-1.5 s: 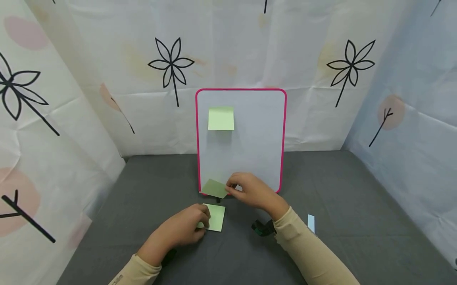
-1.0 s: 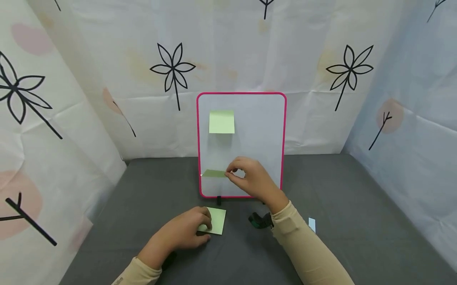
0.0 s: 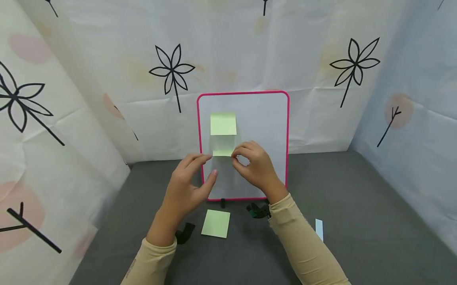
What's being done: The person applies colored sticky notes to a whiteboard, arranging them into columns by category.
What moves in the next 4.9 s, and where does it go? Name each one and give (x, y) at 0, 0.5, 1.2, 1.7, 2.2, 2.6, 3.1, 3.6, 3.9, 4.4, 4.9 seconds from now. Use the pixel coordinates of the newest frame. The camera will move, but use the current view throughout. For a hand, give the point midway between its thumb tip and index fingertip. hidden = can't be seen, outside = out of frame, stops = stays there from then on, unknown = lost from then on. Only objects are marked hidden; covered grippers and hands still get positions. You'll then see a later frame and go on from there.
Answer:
right hand: (231, 159) (232, 164) (232, 170) (229, 174) (225, 166) (223, 163) (223, 162) (224, 161) (225, 161) (230, 158) (235, 156)

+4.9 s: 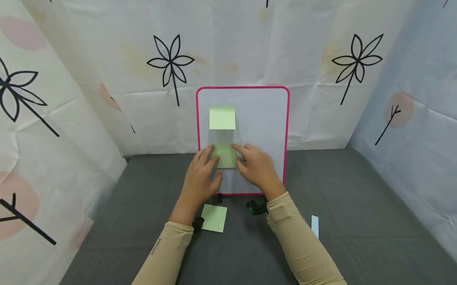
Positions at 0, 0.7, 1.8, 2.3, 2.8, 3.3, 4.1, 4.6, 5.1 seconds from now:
left hand: (218, 165) (217, 166) (218, 165) (218, 166) (218, 166) (222, 167) (219, 167) (223, 169) (236, 177)
right hand: (234, 152) (225, 156) (221, 157) (229, 155) (236, 153) (236, 154) (236, 154) (239, 156) (268, 171)

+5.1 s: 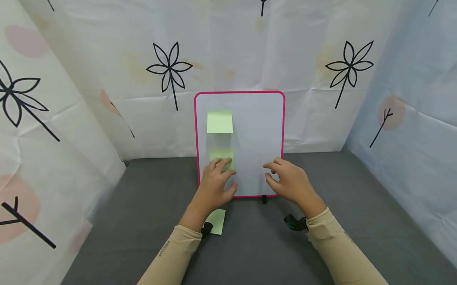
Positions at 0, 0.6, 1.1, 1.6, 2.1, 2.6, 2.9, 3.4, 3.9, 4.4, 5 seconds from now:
left hand: (234, 179) (263, 192) (292, 204) (305, 214) (313, 230) (311, 230) (310, 228) (308, 229) (308, 229) (309, 226) (308, 225)
right hand: (265, 173) (293, 197) (309, 215) (312, 224) (311, 229) (311, 229) (311, 230) (310, 230) (309, 229) (309, 228) (310, 224)

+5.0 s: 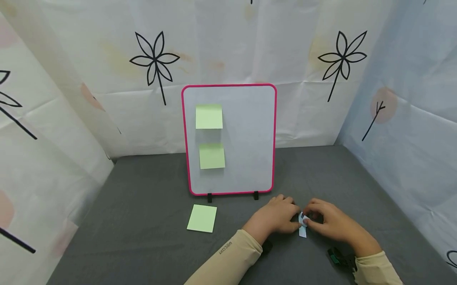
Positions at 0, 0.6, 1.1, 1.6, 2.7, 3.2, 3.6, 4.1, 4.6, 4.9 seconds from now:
narrow light blue sticky note: (303, 221) (303, 219) (307, 216) (308, 216) (307, 215) (308, 214) (308, 212) stops
left hand: (301, 222) (303, 224) (303, 231) (303, 236) (299, 235) (298, 234) (298, 234) (297, 235) (298, 237) (299, 239)
right hand: (303, 221) (305, 217) (307, 215) (308, 214) (308, 214) (310, 211) (312, 208) (314, 206) (317, 205) (318, 204)

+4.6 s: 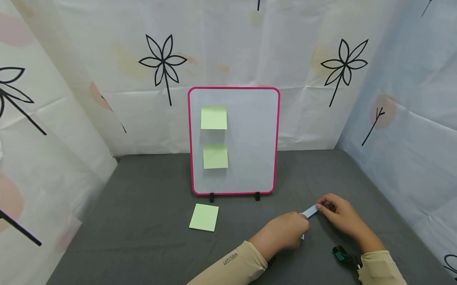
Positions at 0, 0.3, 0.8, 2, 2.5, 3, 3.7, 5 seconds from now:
narrow light blue sticky note: (310, 211) (310, 211) (311, 209) (299, 176) (269, 154) (256, 133) (250, 118) (246, 122)
left hand: (298, 237) (299, 239) (299, 240) (289, 210) (266, 181) (253, 166) (249, 161) (241, 135)
right hand: (317, 206) (318, 206) (322, 202) (308, 180) (277, 158) (263, 139) (256, 122) (248, 131)

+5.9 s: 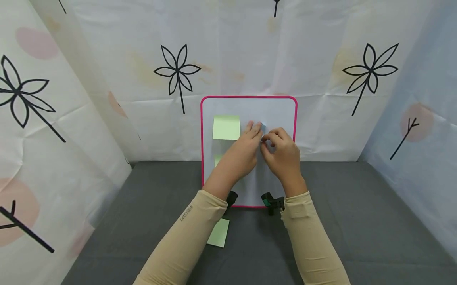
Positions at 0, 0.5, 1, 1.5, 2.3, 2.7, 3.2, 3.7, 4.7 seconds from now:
right hand: (262, 141) (262, 140) (263, 143) (263, 143) (273, 135) stops

